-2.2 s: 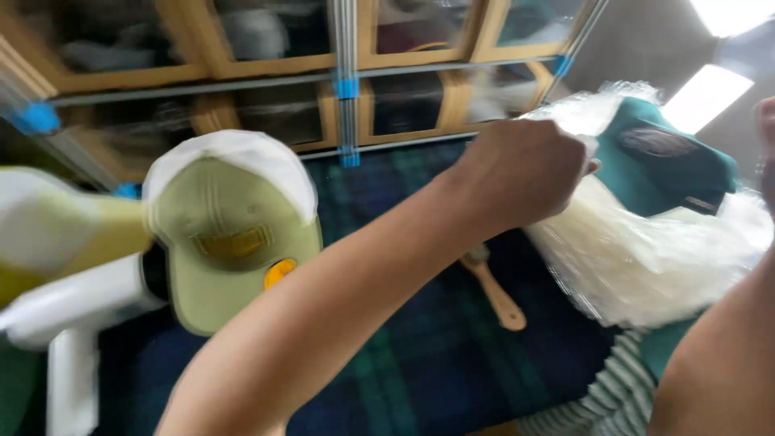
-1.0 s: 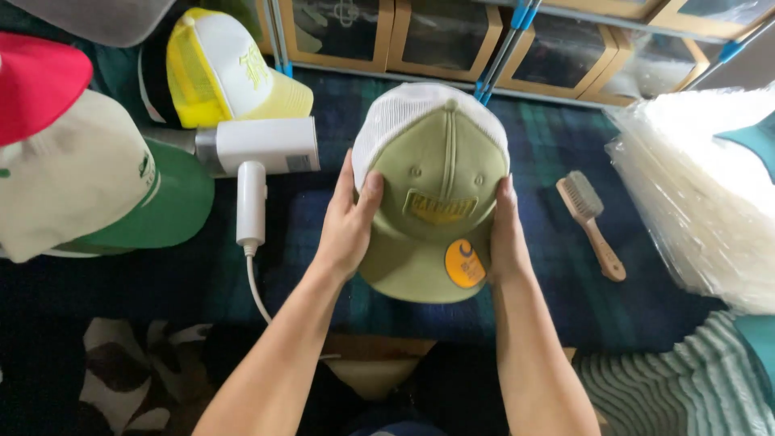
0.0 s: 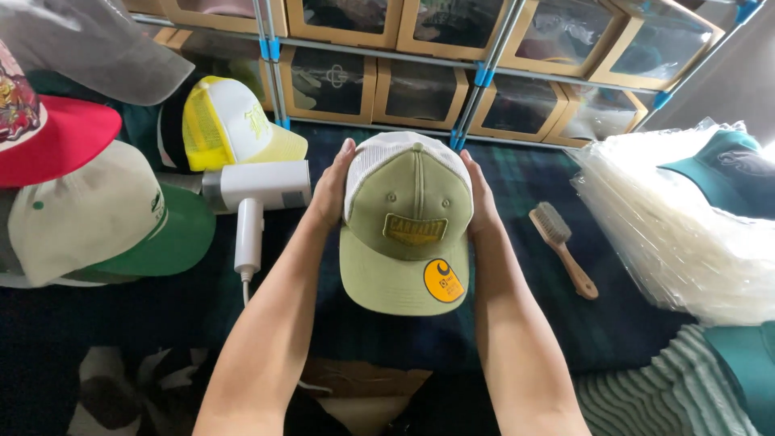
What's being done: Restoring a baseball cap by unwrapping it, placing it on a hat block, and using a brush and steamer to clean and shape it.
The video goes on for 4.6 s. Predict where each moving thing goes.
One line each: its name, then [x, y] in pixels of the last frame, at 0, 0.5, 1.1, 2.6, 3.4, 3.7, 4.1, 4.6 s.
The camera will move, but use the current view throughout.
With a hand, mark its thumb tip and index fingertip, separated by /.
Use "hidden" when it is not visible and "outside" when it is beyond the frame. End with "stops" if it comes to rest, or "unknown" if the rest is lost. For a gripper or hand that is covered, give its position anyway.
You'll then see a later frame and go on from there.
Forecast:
wooden-handled brush: [562, 247] [562, 247] [562, 247] [478, 160] [465, 141] [472, 185] [487, 207] [439, 156]
left hand: [350, 138]/[371, 155] [343, 178]/[350, 166] [338, 168]/[355, 159] [373, 180]/[362, 149] [361, 152]/[368, 132] stops
right hand: [458, 155]/[451, 151] [466, 159]/[461, 151] [469, 164]/[463, 156] [496, 190]/[487, 170] [484, 154]/[477, 147] [488, 194]/[475, 189] [502, 240]/[492, 228] [470, 193]/[462, 176]

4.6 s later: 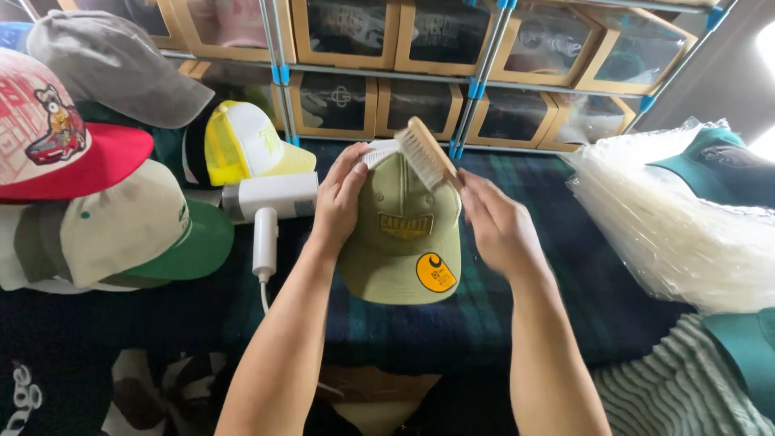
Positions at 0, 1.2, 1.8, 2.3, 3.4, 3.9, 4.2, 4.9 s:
olive green and white mesh trucker cap: [402, 223] [401, 224] [400, 220] [404, 219] [392, 247] [392, 247] [392, 247] [406, 229]
wooden-handled brush: [434, 162] [472, 189] [474, 214] [469, 201] [477, 206] [516, 172] [513, 156] [500, 195]
right hand: [465, 195]/[456, 180] [493, 218]/[480, 218] [489, 254]/[486, 235] [488, 239]/[481, 223] [503, 224]/[489, 217] [526, 186]/[524, 179] [523, 183]/[520, 166] [461, 221]/[458, 222]

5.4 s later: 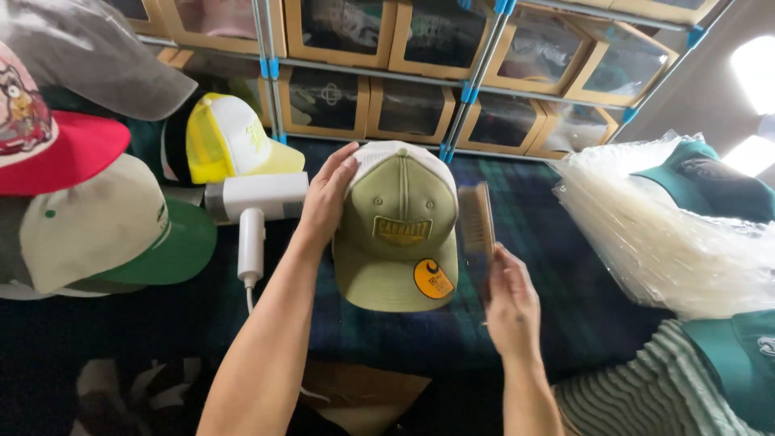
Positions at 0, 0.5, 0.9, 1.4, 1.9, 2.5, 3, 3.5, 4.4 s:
wooden-handled brush: [481, 228] [475, 220] [470, 215] [359, 130] [406, 167] [378, 129] [339, 156] [318, 215] [338, 146]
left hand: [354, 160]/[359, 144] [365, 142]/[371, 151] [342, 142]/[350, 164] [380, 192]/[369, 157] [384, 199]/[383, 155] [354, 136]/[351, 148] [328, 180]/[324, 156] [320, 232]/[318, 227] [332, 159]/[325, 175]
right hand: [481, 254]/[474, 239] [446, 218]/[441, 211] [490, 248]/[483, 230] [392, 240]/[392, 208] [426, 191]/[428, 180] [418, 194]/[415, 187] [402, 145]/[398, 138] [407, 141]/[401, 138] [432, 151]/[427, 139]

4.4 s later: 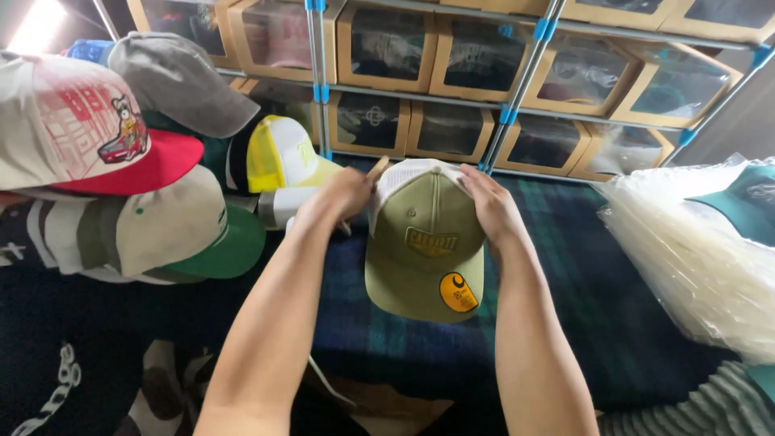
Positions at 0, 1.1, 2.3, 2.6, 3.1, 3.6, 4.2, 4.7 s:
wooden-handled brush: [377, 171] [379, 169] [406, 158] [346, 224] [413, 238] [483, 289] [542, 245] [504, 182]
left hand: [371, 182]/[364, 197] [364, 188]/[367, 175] [389, 182]/[396, 159] [334, 244]/[327, 223] [355, 281]/[345, 267] [392, 292]/[386, 277] [388, 289]/[383, 278] [388, 291]/[378, 285]
right hand: [464, 177]/[460, 166] [468, 168]/[454, 167] [445, 171]/[436, 166] [474, 174]/[469, 173] [443, 285]/[443, 259] [510, 306]/[517, 293] [562, 273]/[572, 269] [522, 215]/[535, 235]

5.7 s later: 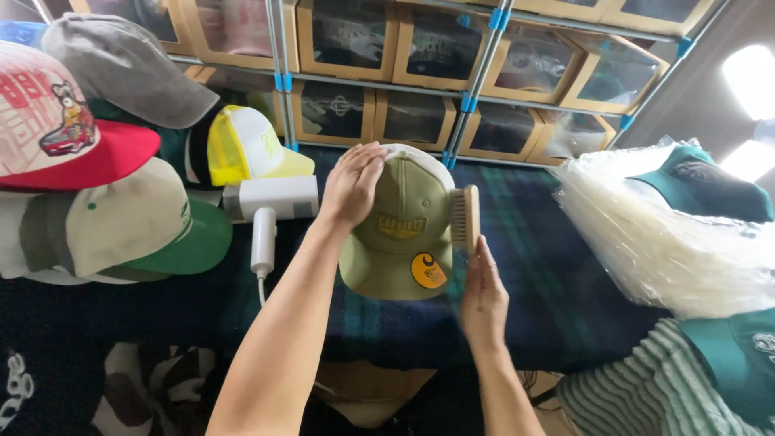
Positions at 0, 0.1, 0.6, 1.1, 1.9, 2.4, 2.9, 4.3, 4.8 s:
wooden-handled brush: [467, 226] [473, 217] [474, 176] [470, 201] [476, 243] [440, 264] [411, 211] [471, 181] [435, 171]
left hand: [381, 160]/[387, 153] [382, 157]/[389, 149] [378, 150]/[376, 144] [383, 148]/[385, 146] [380, 146]/[383, 147] [380, 146]/[383, 148] [383, 160]/[383, 150] [400, 134]/[394, 135] [386, 134]/[378, 119]
right hand: [475, 262]/[482, 237] [476, 257]/[480, 232] [491, 197]/[486, 188] [481, 226]/[475, 212] [497, 264]/[499, 249] [466, 279]/[464, 255] [436, 244]/[437, 235] [485, 201]/[480, 198] [468, 202]/[462, 183]

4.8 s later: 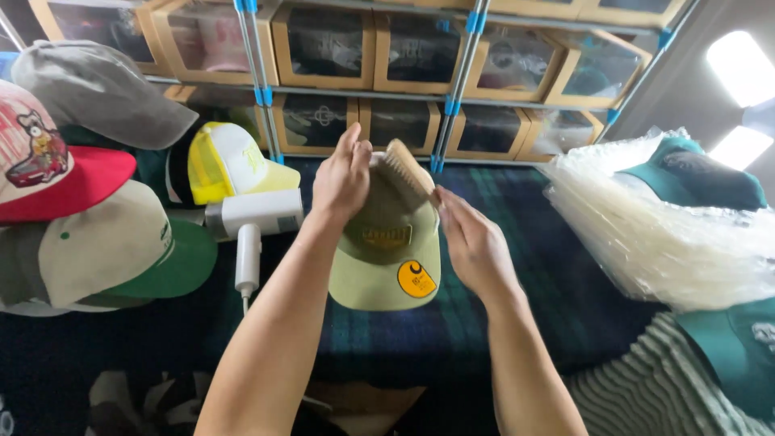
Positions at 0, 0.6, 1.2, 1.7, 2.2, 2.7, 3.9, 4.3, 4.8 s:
wooden-handled brush: [414, 177] [461, 196] [393, 143] [442, 186] [426, 163] [436, 153] [460, 212] [412, 182] [393, 154]
left hand: [362, 142]/[356, 127] [360, 169]/[357, 158] [357, 159]/[332, 121] [357, 152]/[334, 120] [357, 165]/[356, 162] [352, 163]/[354, 162] [353, 158]/[351, 159] [359, 155]/[361, 157] [357, 156]/[359, 154]
right hand: [450, 206]/[443, 188] [478, 235]/[477, 219] [421, 152]/[416, 146] [448, 192]/[443, 193] [451, 172]/[444, 180] [459, 174]/[453, 170] [469, 249]/[469, 230] [436, 221]/[433, 196] [430, 171]/[421, 155]

